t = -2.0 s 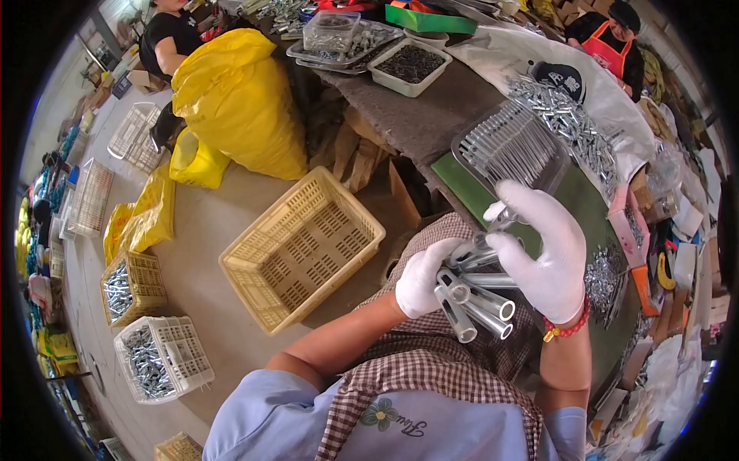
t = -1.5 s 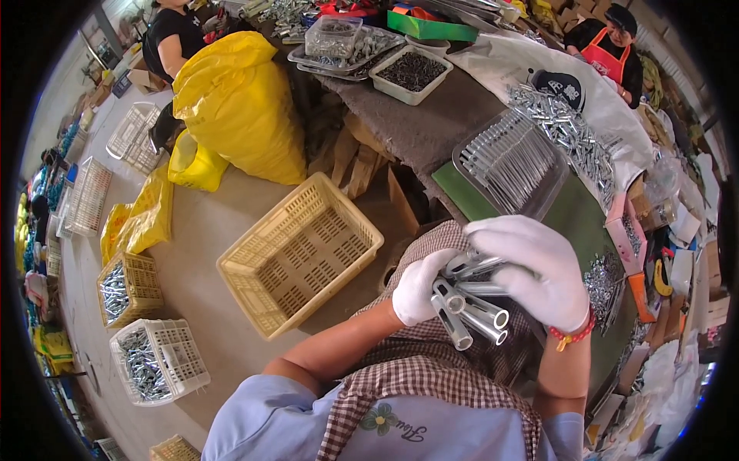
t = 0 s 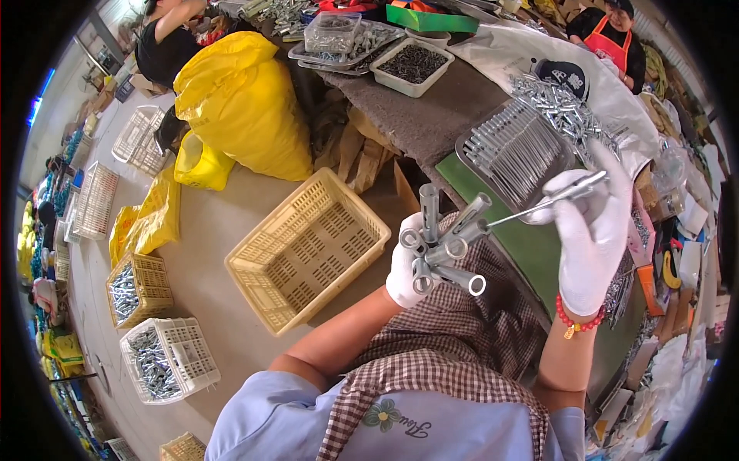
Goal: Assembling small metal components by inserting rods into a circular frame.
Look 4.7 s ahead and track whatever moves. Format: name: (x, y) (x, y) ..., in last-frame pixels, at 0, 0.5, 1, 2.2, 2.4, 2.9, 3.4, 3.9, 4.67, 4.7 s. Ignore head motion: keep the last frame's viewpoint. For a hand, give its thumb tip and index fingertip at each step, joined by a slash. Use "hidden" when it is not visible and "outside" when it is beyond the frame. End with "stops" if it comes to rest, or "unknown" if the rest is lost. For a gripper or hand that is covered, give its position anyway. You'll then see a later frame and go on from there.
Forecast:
bunch of silver metal tubes: (442, 245) (450, 252) (452, 256) (453, 252) (453, 253) (459, 246) stops
thin metal rod with thick end: (554, 199) (511, 221) hidden hidden hidden hidden hidden hidden hidden hidden
thin metal rod with thick end: hidden hidden hidden (511, 218) (492, 224) (495, 212) (492, 213) hidden hidden hidden
left hand: (431, 238)/(436, 222) (448, 245)/(445, 224) (450, 262)/(433, 226) (454, 267)/(443, 225) (464, 265)/(449, 228) (470, 270)/(452, 228) (462, 262)/(448, 226) (460, 261)/(447, 224) (457, 270)/(445, 226) (456, 271)/(445, 226)
right hand: (556, 204)/(583, 143) (502, 234)/(513, 184) (522, 190)/(517, 172) (506, 235)/(504, 188) (491, 237)/(484, 203) (498, 221)/(493, 203) (497, 229)/(486, 204) (480, 232)/(476, 210) (495, 152)/(503, 144) (495, 152)/(503, 143)

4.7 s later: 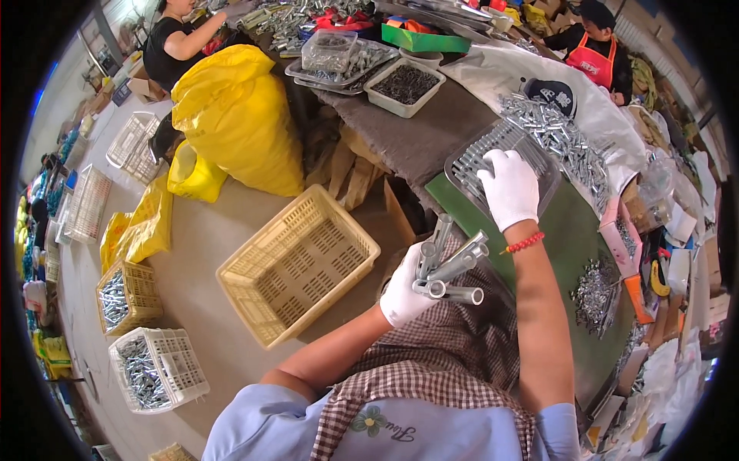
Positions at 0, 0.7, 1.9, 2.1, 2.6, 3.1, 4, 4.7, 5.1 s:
bunch of silver metal tubes: (446, 265) (455, 270) (464, 277) (455, 280) (445, 272) (440, 252) (443, 250) (439, 255) (442, 257)
thin metal rod with thick end: hidden hidden hidden hidden hidden (547, 179) (478, 269) hidden hidden
left hand: (445, 287)/(433, 244) (455, 288)/(440, 247) (458, 297)/(443, 247) (451, 301)/(436, 252) (446, 286)/(432, 247) (447, 276)/(427, 238) (458, 273)/(440, 236) (450, 279)/(429, 241) (452, 283)/(430, 240)
right hand: (483, 172)/(491, 163) (519, 175)/(524, 144) (501, 179)/(496, 167) (485, 168)/(491, 162) (482, 169)/(490, 164) (551, 173)/(558, 146) (474, 281)/(477, 254) (469, 183)/(479, 175) (504, 178)/(514, 149)

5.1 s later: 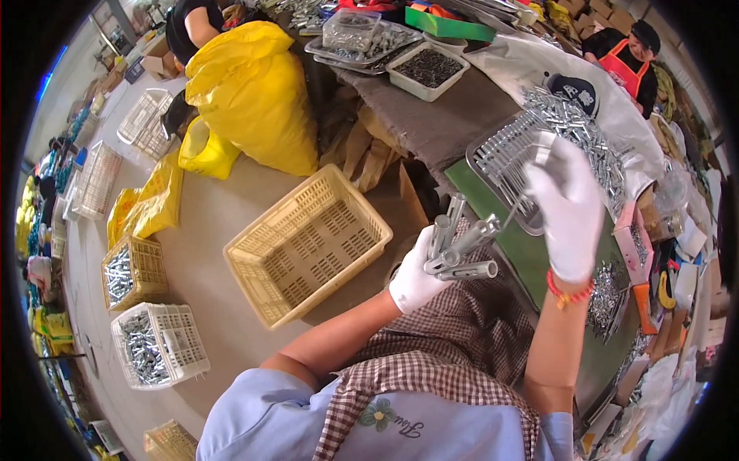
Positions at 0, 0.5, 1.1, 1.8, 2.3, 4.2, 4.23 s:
bunch of silver metal tubes: (457, 245) (462, 248) (478, 255) (495, 284) (476, 272) (502, 271) (503, 269)
thin metal rod with thick end: (528, 187) (491, 246) hidden hidden hidden hidden hidden
silver metal tube with rod: hidden hidden (499, 249) (626, 271) (604, 214) (601, 221) (601, 221)
silver metal tube with rod: hidden hidden hidden (501, 282) (484, 270) (596, 223) (596, 223)
left hand: (466, 272)/(446, 227) (476, 268)/(456, 227) (481, 276)/(470, 231) (495, 302)/(500, 267) (485, 292)/(485, 259) (498, 300)/(507, 267) (501, 299)/(510, 265)
right hand: (529, 168)/(540, 140) (489, 253)/(492, 228) (508, 260)/(519, 225) (631, 276)/(638, 265) (613, 229)/(614, 224) (583, 250)/(601, 232) (578, 266)/(597, 235)

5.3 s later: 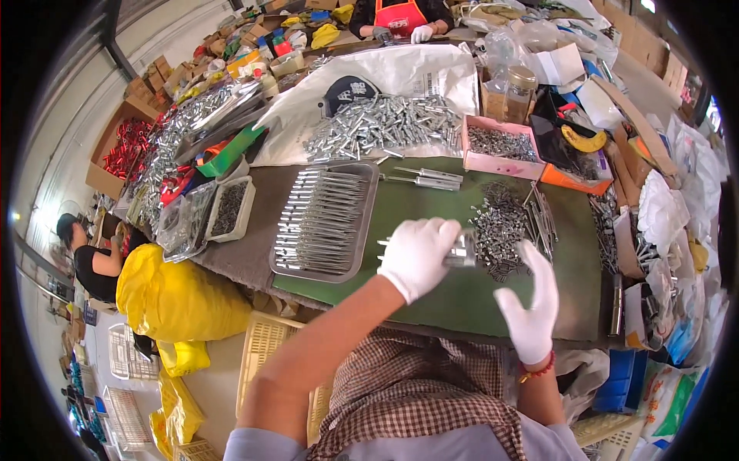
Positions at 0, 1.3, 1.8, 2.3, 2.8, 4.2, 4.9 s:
bunch of silver metal tubes: (450, 248) (440, 194) (434, 187) stops
left hand: (452, 253)/(453, 231) (459, 163)/(449, 160) (468, 181)/(455, 154) (472, 197)/(462, 165) (465, 204)/(468, 191) (486, 209)/(485, 201) (456, 302)/(461, 297)
right hand: (500, 293)/(524, 248) (548, 301)/(549, 292) (548, 298)/(551, 292) (544, 296)/(547, 298) (568, 389)/(572, 385) (563, 398)/(566, 396) (547, 443)/(557, 445)

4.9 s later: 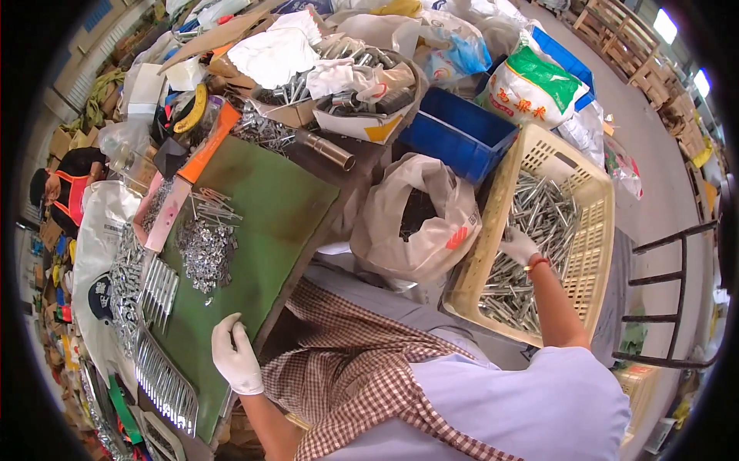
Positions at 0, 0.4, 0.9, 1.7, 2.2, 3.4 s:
bunch of silver metal tubes: hidden hidden hidden (415, 247) (361, 256) hidden
left hand: (235, 327)/(235, 319) (236, 326)/(234, 317) (271, 331)/(273, 322) (432, 251)/(430, 223) (379, 260)/(373, 243) (325, 246)/(337, 253)
right hand: (496, 241)/(508, 227) (539, 214)/(535, 213) (537, 207)/(539, 208) (463, 219)/(447, 215) (418, 305)/(401, 291) (440, 282)/(431, 272)

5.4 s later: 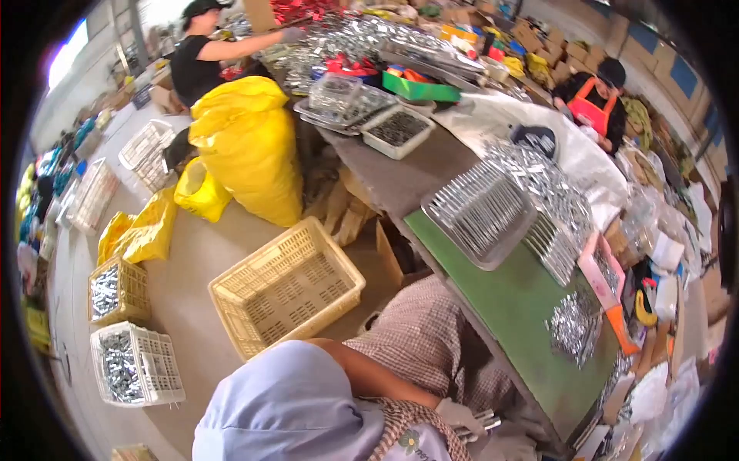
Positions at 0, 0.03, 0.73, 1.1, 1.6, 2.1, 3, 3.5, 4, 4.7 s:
bunch of silver metal tubes: (477, 424) (478, 424) (481, 422) (457, 418) (471, 444) (478, 426) (506, 421) (551, 332) (554, 338) (469, 277)
left hand: (483, 433)/(473, 440) (483, 434)/(471, 441) (477, 431)/(470, 436) (475, 422)/(472, 428) (487, 441)/(488, 447) (474, 424)/(478, 428) (492, 426)/(505, 419) (544, 346)/(554, 323) (531, 357)/(543, 319) (465, 284)/(454, 251)
right hand: (563, 406)/(565, 399) (563, 397)/(564, 390) (552, 355)/(546, 350) outside outside (488, 450)/(495, 446) (508, 420)/(526, 415) (530, 334)/(586, 309) (547, 328)/(593, 313) (466, 206)/(473, 198)

